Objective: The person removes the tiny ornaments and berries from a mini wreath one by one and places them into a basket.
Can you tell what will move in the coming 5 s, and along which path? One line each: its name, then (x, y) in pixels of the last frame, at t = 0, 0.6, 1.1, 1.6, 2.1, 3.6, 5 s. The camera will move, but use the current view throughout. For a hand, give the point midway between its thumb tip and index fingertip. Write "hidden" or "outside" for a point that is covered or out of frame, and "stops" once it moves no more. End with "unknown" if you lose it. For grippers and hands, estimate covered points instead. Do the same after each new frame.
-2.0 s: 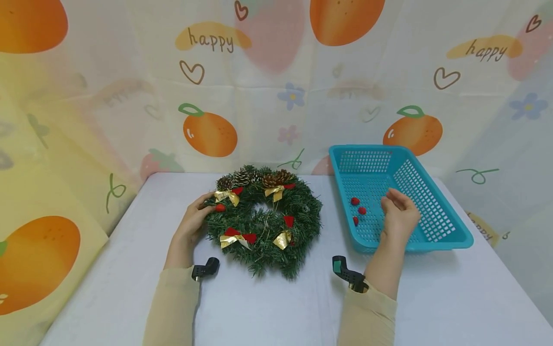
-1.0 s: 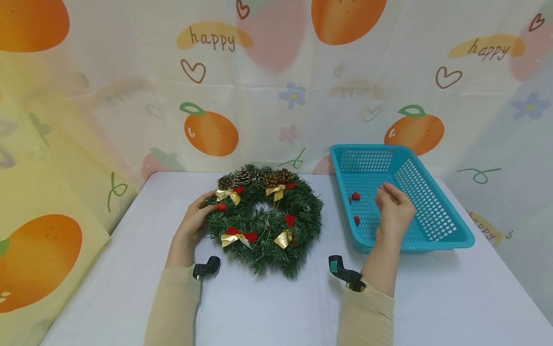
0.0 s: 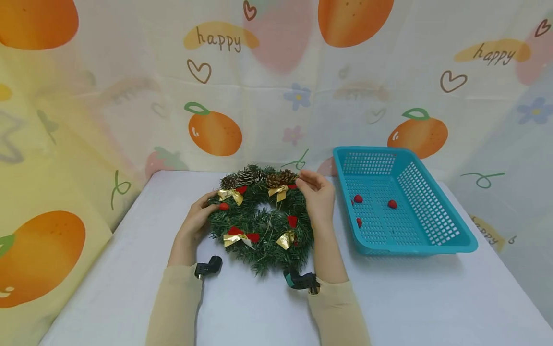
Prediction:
small red berry: (225, 206) (225, 206) (225, 206) (225, 206) (224, 205) (229, 197) (282, 174)
right hand: (293, 175) (242, 182) (223, 190) (220, 199) (218, 202) (224, 195) (280, 171)

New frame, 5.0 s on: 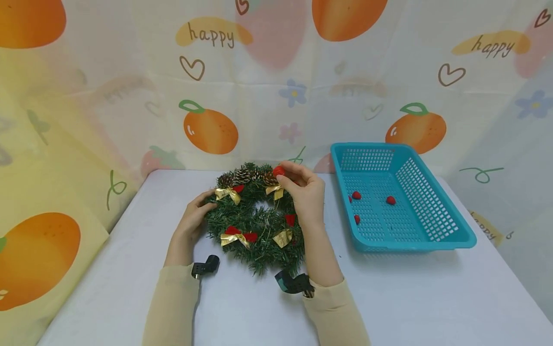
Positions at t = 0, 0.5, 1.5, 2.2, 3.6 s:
small red berry: (278, 172) (326, 163) (384, 185) (369, 198) (369, 198)
right hand: (276, 170) (323, 161) (379, 182) (383, 184) (374, 175)

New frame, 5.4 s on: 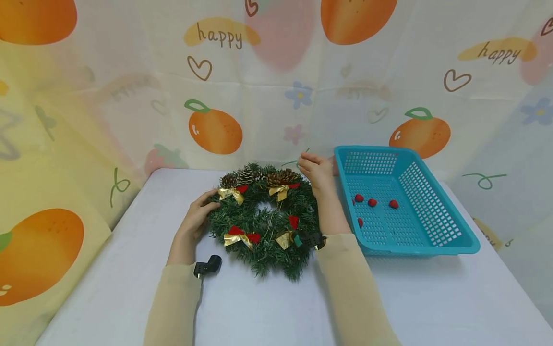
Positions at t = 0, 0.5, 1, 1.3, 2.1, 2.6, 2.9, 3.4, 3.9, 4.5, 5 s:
brown pine cone: (288, 177) (288, 177) (287, 176) (287, 176) (289, 172) (300, 157) (310, 154) (326, 152) (345, 156) (376, 163) (381, 181)

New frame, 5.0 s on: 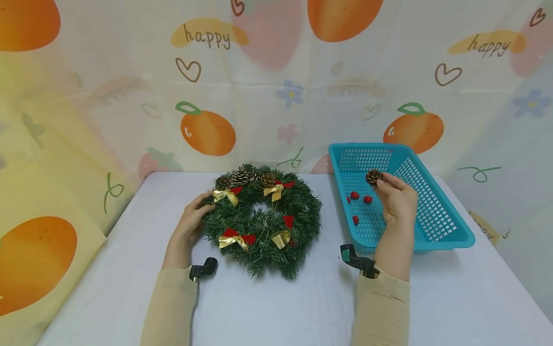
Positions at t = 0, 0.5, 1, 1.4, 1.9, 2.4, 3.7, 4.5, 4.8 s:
brown pine cone: (374, 178) (357, 202) stops
right hand: (377, 176) (379, 181) (379, 178) (378, 176) (376, 172) (365, 162) (278, 148) (270, 166) (267, 171)

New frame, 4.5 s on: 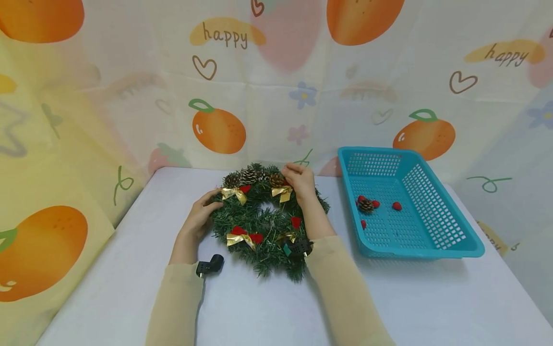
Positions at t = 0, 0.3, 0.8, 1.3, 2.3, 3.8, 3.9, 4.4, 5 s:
brown pine cone: (277, 180) (277, 180) (278, 179) (279, 179) (277, 174) (326, 165) (332, 164) (370, 165) (395, 184)
right hand: (279, 166) (276, 171) (274, 175) (272, 177) (275, 169) (327, 161) (332, 161) (370, 162) (395, 178)

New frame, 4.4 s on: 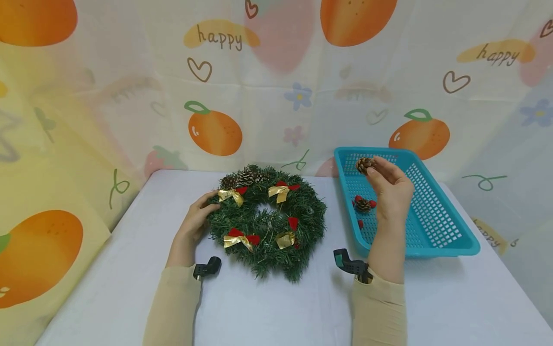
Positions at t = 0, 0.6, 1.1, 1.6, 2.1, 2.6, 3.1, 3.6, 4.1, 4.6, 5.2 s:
brown pine cone: (365, 165) (390, 184) (387, 232) stops
right hand: (366, 162) (391, 177) (393, 181) (393, 181) (393, 180) (392, 178) (375, 166) (335, 150) (293, 146) (274, 154) (261, 169)

